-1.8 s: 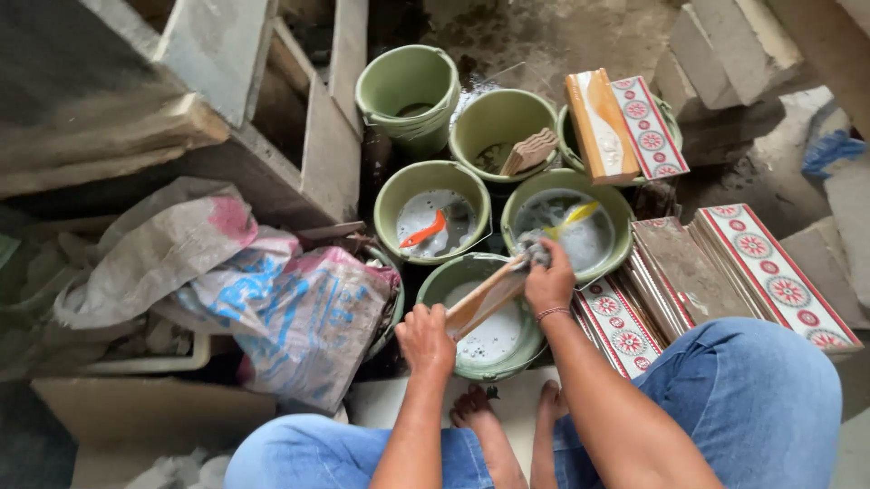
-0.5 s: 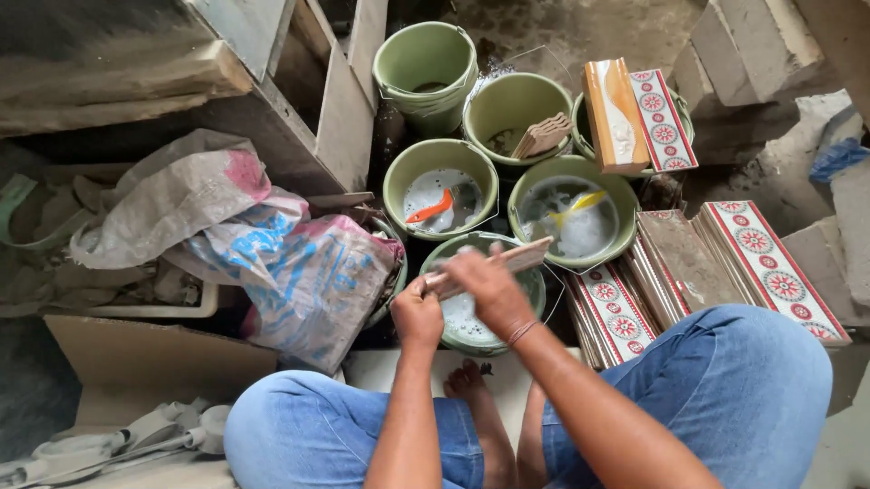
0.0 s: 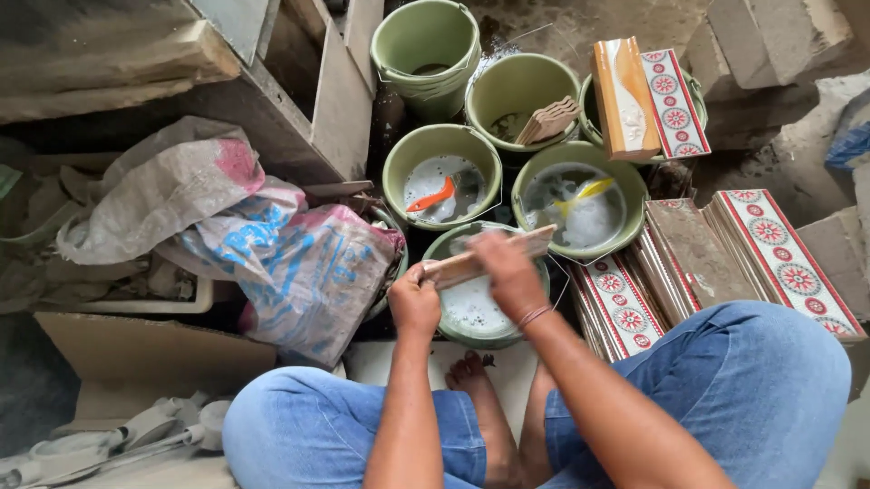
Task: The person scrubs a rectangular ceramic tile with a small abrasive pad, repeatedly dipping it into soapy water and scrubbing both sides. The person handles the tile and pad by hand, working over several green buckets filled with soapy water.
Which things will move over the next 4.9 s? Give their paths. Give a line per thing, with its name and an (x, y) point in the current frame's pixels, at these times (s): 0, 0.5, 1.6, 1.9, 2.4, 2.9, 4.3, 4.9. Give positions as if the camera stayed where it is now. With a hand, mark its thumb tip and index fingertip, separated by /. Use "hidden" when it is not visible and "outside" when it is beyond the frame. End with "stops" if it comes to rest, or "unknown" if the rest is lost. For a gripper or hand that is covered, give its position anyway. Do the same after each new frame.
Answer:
tan embossed ceramic tile: (484, 259) (486, 257) (483, 262) (479, 248) (478, 273) (472, 266) (456, 250) (467, 250)
small gray abrasive pad: (476, 240) (536, 223) (544, 231) (556, 217) (520, 226) (478, 238) (479, 244) (441, 230)
left hand: (436, 272)/(438, 263) (435, 272)/(437, 262) (432, 277)/(432, 270) (424, 277)/(421, 271) (471, 268)/(475, 265) (458, 264)/(466, 258) (424, 250)/(420, 260) (417, 250)/(412, 238)
right hand: (498, 265)/(468, 241) (523, 250)/(499, 226) (553, 249)/(537, 213) (541, 218)/(547, 196) (489, 254)/(467, 240) (515, 249)/(484, 224) (492, 251)/(481, 234) (458, 246)/(447, 225)

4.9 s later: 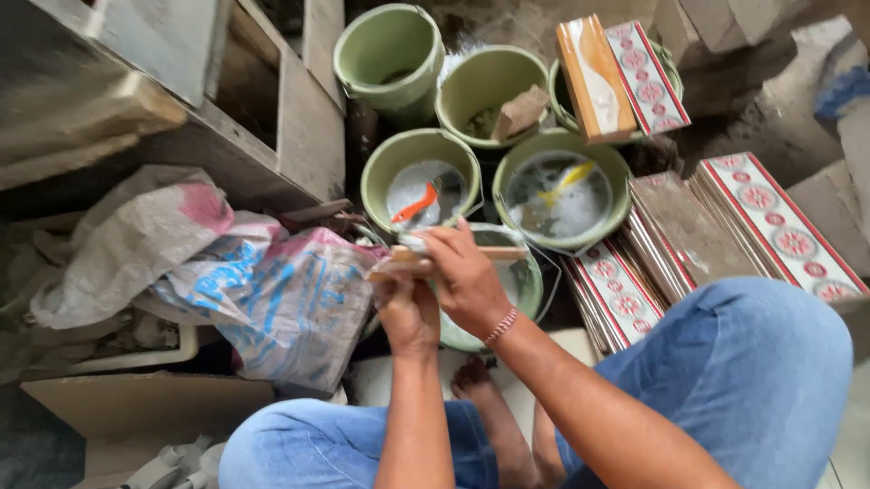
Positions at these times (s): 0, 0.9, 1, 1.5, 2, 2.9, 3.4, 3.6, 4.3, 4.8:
tan embossed ceramic tile: (446, 261) (430, 279) (421, 292) (429, 288) (446, 245) (449, 230) (478, 273) (478, 264) (468, 258) (463, 256)
small gray abrasive pad: (415, 244) (461, 249) (457, 265) (453, 252) (485, 210) (424, 283) (503, 251) (491, 315) (469, 294) (448, 272)
left hand: (395, 267)/(389, 255) (454, 280)/(436, 235) (451, 280)/(456, 265) (448, 264)/(455, 255) (430, 267)/(432, 255) (417, 247)/(426, 256) (445, 285)/(437, 281) (433, 279)/(427, 279) (428, 287)/(419, 285) (445, 314)/(428, 289)
right hand: (434, 258)/(420, 239) (479, 249)/(474, 250) (472, 252)/(468, 260) (468, 244)/(455, 241) (498, 223)/(480, 211) (433, 299)/(438, 293) (481, 260)/(489, 250) (493, 326)/(491, 317) (474, 305)/(469, 304) (450, 292)/(445, 268)

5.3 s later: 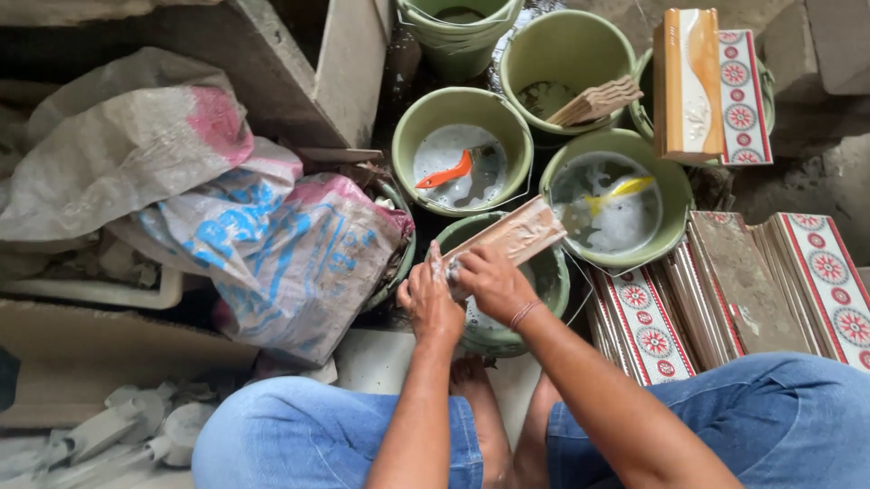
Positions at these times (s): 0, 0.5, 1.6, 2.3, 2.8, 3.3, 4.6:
small gray abrasive pad: (455, 273) (470, 260) (519, 217) (451, 277) (446, 270) (448, 275) (477, 276)
left hand: (457, 301)/(431, 247) (460, 299)/(436, 246) (468, 301)/(436, 246) (464, 307)/(432, 251) (463, 305)/(428, 249) (455, 299)/(432, 252) (472, 299)/(464, 278)
right hand: (460, 279)/(462, 281) (478, 263)/(475, 265) (522, 226)/(521, 222) (449, 286)/(452, 288) (450, 286)/(453, 287) (447, 293)/(454, 293) (492, 279)/(487, 290)

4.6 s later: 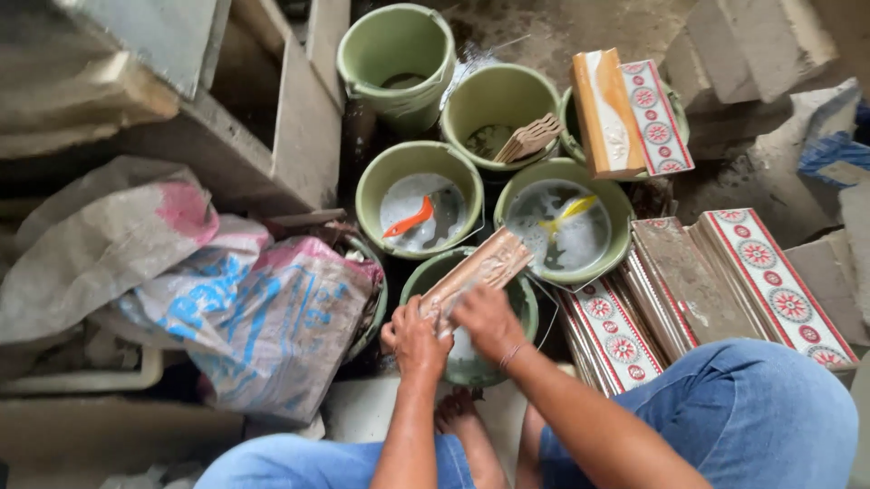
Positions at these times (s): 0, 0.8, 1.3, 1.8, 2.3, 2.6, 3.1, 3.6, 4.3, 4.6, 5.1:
tan embossed ceramic tile: (472, 280) (465, 289) (469, 281) (470, 291) (481, 282) (482, 279) (460, 316) (451, 295) (460, 294) (466, 292) (470, 292)
small gray abrasive pad: (449, 311) (509, 260) (444, 321) (490, 277) (511, 284) (510, 271) (507, 247) (477, 326) (461, 276) (434, 298) (428, 309)
left hand: (449, 334)/(439, 315) (450, 343)/(439, 316) (445, 336)/(436, 323) (450, 345)/(439, 319) (488, 343)/(434, 292) (480, 337)/(440, 278) (447, 345)/(437, 295) (450, 331)/(418, 301) (458, 346)/(421, 301) (439, 339)/(418, 307) (445, 345)/(422, 316)
right hand: (462, 311)/(459, 322) (516, 271)/(512, 263) (454, 321)/(448, 317) (494, 290)/(492, 288) (480, 282)/(491, 293) (482, 305)/(485, 283) (498, 254)/(508, 240) (476, 349)/(483, 344) (464, 303)/(467, 282) (440, 321)/(439, 309) (442, 329)/(438, 316)

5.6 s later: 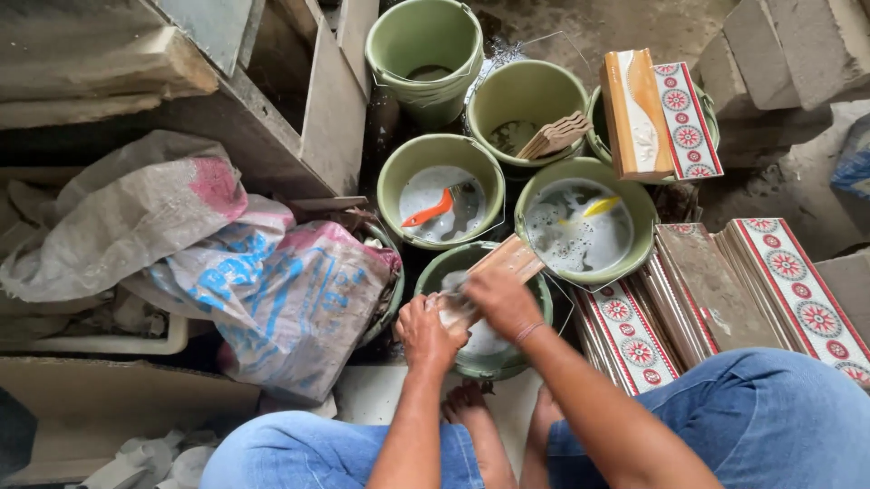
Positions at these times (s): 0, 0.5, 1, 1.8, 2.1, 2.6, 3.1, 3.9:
small gray abrasive pad: (457, 285) (498, 272) (514, 257) (479, 262) (496, 250) (496, 249) (529, 228) (532, 239)
left hand: (464, 334)/(436, 298) (466, 332)/(435, 296) (469, 333)/(440, 296) (471, 329)/(455, 294) (475, 330)/(458, 295) (473, 331)/(458, 294) (470, 330)/(453, 296) (476, 328)/(459, 293)
right hand: (474, 297)/(467, 293) (503, 286)/(499, 269) (530, 276)/(521, 260) (493, 274)/(484, 267) (507, 263)/(502, 248) (507, 269)/(498, 259) (541, 247)/(536, 227) (545, 255)/(536, 247)

